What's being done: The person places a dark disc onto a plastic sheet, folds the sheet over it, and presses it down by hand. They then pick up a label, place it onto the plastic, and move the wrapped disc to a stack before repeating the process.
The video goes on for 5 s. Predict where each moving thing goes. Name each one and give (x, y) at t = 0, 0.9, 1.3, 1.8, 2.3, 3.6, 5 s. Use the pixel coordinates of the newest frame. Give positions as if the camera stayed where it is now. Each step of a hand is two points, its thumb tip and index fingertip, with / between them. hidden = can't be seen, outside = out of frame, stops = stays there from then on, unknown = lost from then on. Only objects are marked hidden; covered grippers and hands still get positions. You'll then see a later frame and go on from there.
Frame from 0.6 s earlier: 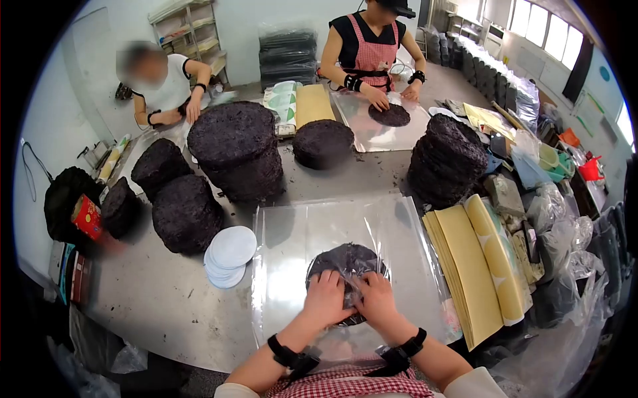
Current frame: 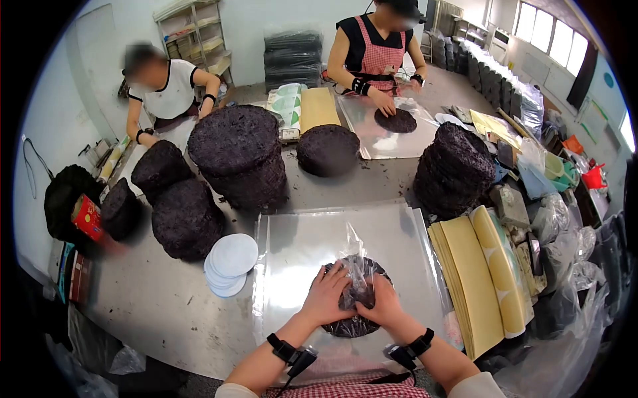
round green and white label: hidden hidden hidden hidden (496, 267) (353, 292) hidden
left hand: (351, 305)/(348, 279) (359, 309)/(352, 275) (363, 303)/(364, 279) (361, 302)/(364, 281) (361, 302)/(363, 281) (339, 302)/(337, 269) (232, 260)/(233, 257)
right hand: (356, 304)/(359, 282) (347, 303)/(357, 267) (357, 306)/(366, 280) (503, 296)/(507, 290) (494, 274)/(499, 272) (339, 298)/(343, 272) (433, 211)/(433, 199)

